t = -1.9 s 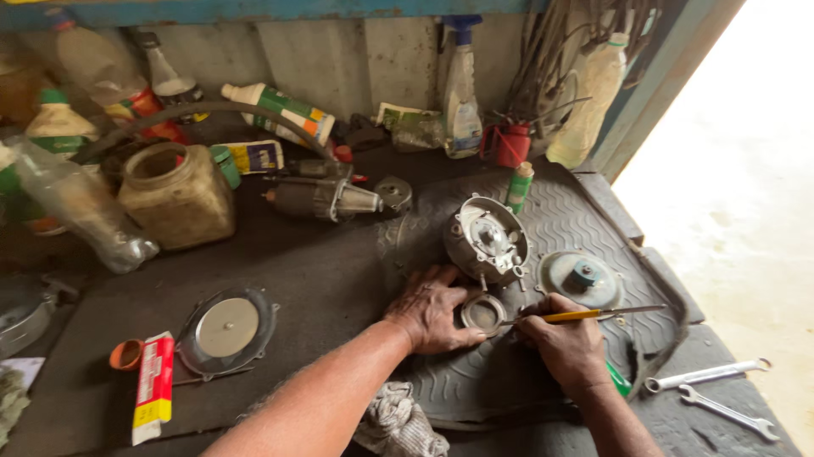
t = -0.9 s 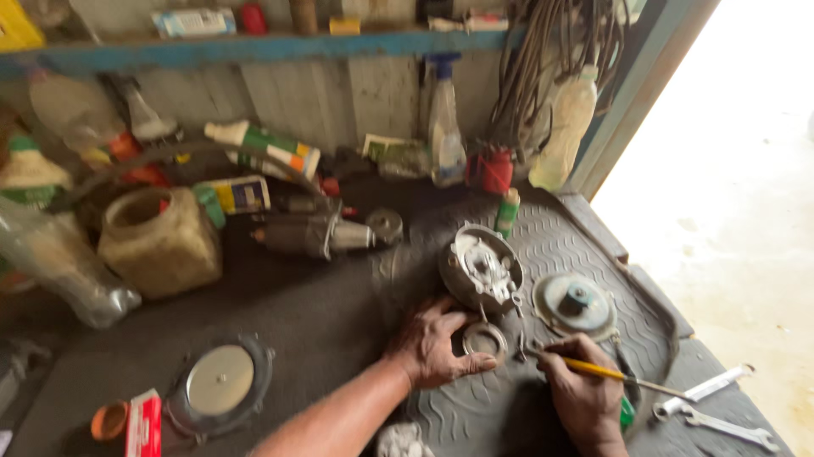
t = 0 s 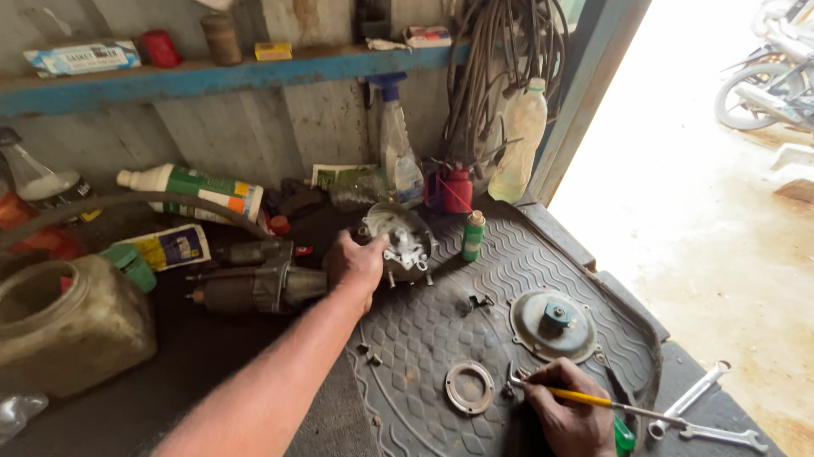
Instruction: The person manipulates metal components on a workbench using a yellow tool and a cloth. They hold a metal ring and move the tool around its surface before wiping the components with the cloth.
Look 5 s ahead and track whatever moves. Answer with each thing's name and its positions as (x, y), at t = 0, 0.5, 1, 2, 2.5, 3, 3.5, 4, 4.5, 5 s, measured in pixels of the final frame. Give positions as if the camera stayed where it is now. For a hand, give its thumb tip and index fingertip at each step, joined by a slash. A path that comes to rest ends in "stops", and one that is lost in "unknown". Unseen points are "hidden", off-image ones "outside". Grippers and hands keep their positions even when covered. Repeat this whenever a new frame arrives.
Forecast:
yellow-handled scriber tool: (589, 399) (589, 407) (589, 430) (574, 430) (573, 447) (569, 452) (589, 455) outside outside outside
small metal ring: (469, 387) (469, 387) (472, 400) (472, 402) (471, 402) (469, 403) (477, 401) (449, 390) (461, 409) (461, 408)
round open metal housing: (397, 241) (394, 267) stops
left hand: (386, 240)/(354, 237) (401, 313)/(376, 277) (470, 438)/(468, 370) (474, 442)/(462, 377) (476, 443)/(461, 380) (475, 439)/(461, 377) (477, 410)/(469, 405) (443, 395)/(447, 354) (473, 455)/(456, 369) (472, 448)/(457, 379)
right hand: (530, 387)/(534, 383) (529, 393)/(532, 388) (520, 417)/(523, 411) (510, 418)/(514, 413) (506, 420)/(504, 414) (502, 429)/(505, 427) (524, 409)/(526, 401) (525, 418)/(523, 404) (502, 433)/(508, 427) (497, 438)/(501, 434)

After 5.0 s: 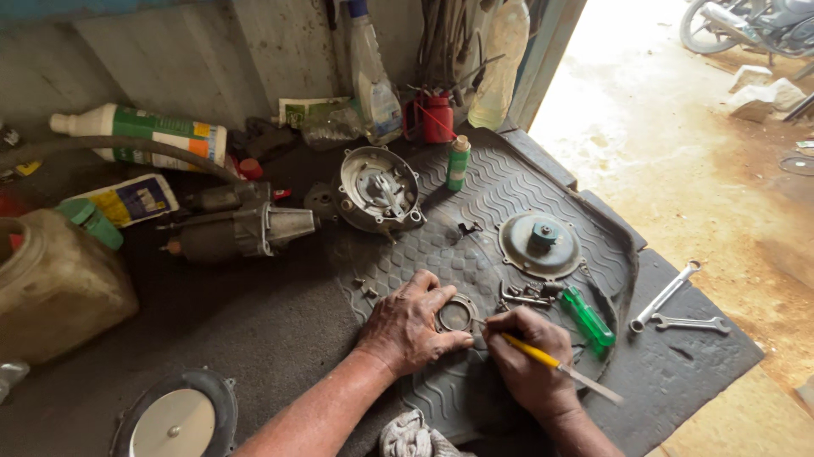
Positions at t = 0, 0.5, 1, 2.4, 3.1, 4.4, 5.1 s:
yellow-handled scriber tool: (541, 355) (538, 362) (524, 358) (522, 359) (521, 373) (507, 320) (539, 347)
left hand: (471, 346)/(452, 290) (470, 344)/(454, 287) (472, 343)/(447, 299) (463, 339)/(454, 291) (461, 339)/(449, 293) (453, 335)/(450, 258) (453, 345)/(450, 256)
right hand: (492, 336)/(496, 333) (489, 329)/(491, 323) (479, 328)/(490, 326) (481, 327)/(491, 320) (472, 328)/(482, 322) (469, 312)/(473, 302) (486, 316)/(495, 307)

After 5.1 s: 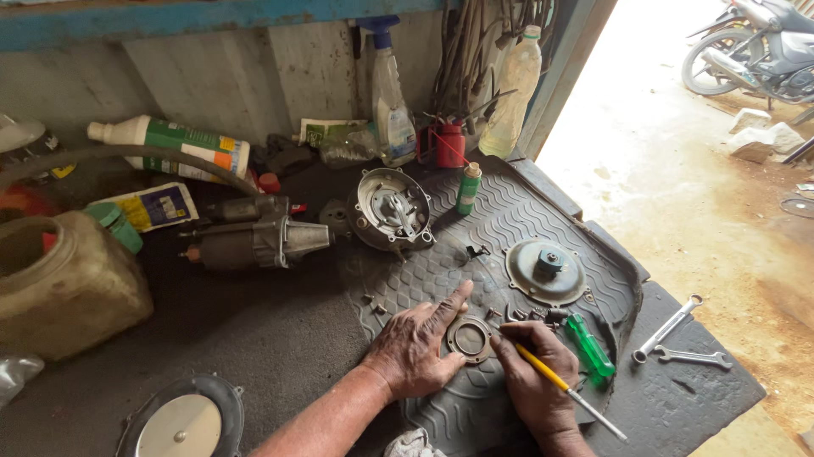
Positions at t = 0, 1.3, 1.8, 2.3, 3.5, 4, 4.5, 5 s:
yellow-handled scriber tool: (548, 372) (555, 370) (563, 384) (540, 352) (558, 367) (541, 343) (551, 352) (562, 355)
left hand: (463, 364)/(465, 276) (468, 358)/(463, 270) (461, 363)/(467, 279) (470, 361)/(468, 270) (479, 376)/(470, 317) (473, 377)/(469, 323) (469, 367)/(470, 316) (475, 381)/(468, 320)

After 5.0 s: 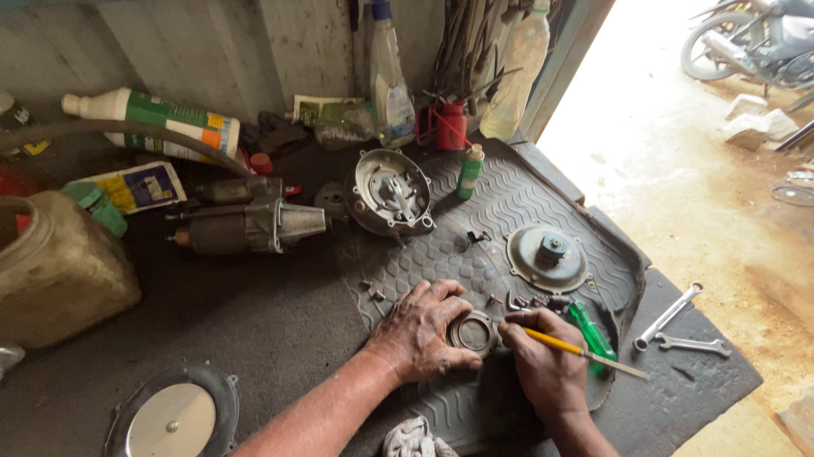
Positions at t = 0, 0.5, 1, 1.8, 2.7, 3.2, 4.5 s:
yellow-handled scriber tool: (562, 344) (569, 348) (558, 340) (528, 315) (554, 358) (561, 359) (541, 333)
small metal ring: (472, 334) (473, 332) (472, 328) (462, 325) (464, 316) (459, 322) (460, 321)
left hand: (476, 371)/(468, 310) (473, 362)/(472, 305) (472, 360)/(462, 308) (473, 352)/(464, 308) (476, 349)/(456, 291) (466, 354)/(462, 271) (458, 340)/(454, 254)
right hand: (506, 326)/(507, 320) (507, 327)/(509, 322) (497, 321)/(499, 318) (483, 312)/(487, 308) (503, 334)/(512, 327) (503, 339)/(504, 333) (475, 311)/(484, 312)

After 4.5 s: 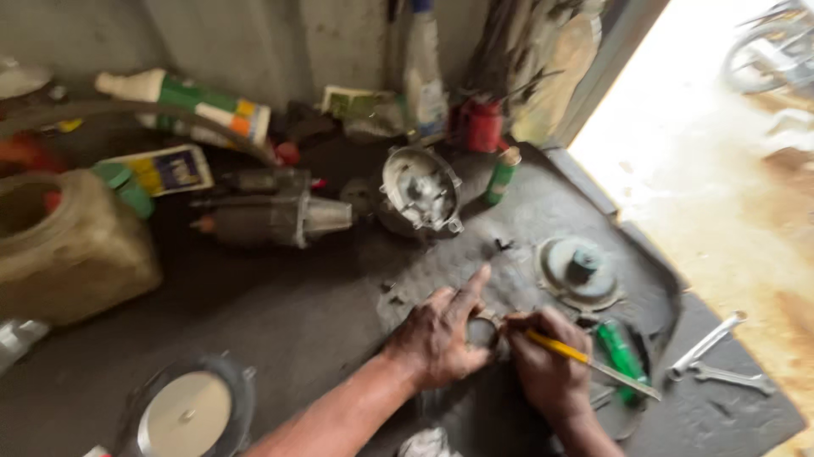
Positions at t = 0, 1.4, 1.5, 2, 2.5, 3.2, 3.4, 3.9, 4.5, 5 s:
yellow-handled scriber tool: (567, 350) (555, 330) (567, 336) (553, 321) (575, 338) (567, 364) (574, 368) (569, 358) (562, 358) (566, 369)
left hand: (479, 351)/(479, 261) (484, 353)/(475, 260) (479, 347)/(474, 256) (490, 351)/(475, 255) (480, 349)/(476, 260) (482, 355)/(487, 275) stops
right hand: (499, 322)/(507, 324) (501, 321)/(511, 321) (503, 322)/(509, 319) (494, 320)/(499, 315) (506, 326)/(516, 325) (514, 332)/(515, 328) (517, 335)/(521, 332) (519, 335)/(523, 332) (511, 333)/(515, 330) (506, 333)/(512, 331)

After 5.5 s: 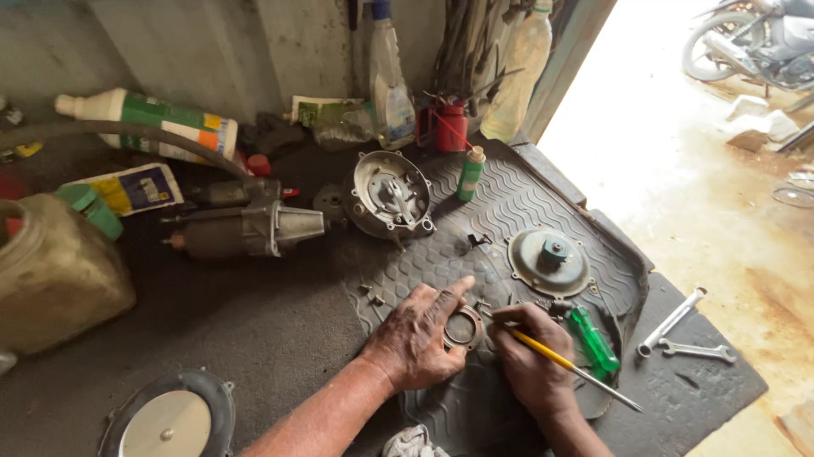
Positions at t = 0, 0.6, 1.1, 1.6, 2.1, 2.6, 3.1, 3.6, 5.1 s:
yellow-handled scriber tool: (552, 354) (551, 374) (545, 360) (546, 368) (541, 371) (539, 368) (542, 354) (561, 375) (532, 353)
left hand: (454, 347)/(465, 275) (467, 354)/(466, 275) (465, 352)/(465, 277) (465, 350)/(464, 276) (465, 354)/(464, 280) (467, 353)/(466, 275) (469, 347)/(467, 272) (468, 357)/(471, 270) (467, 343)/(458, 261)
right hand: (496, 323)/(499, 316) (498, 343)/(503, 339) (494, 338)/(494, 330) (494, 332)/(493, 323) (492, 337)/(490, 329) (492, 333)/(494, 330) (492, 338)/(494, 336) (501, 328)/(510, 320) (480, 332)/(492, 328)

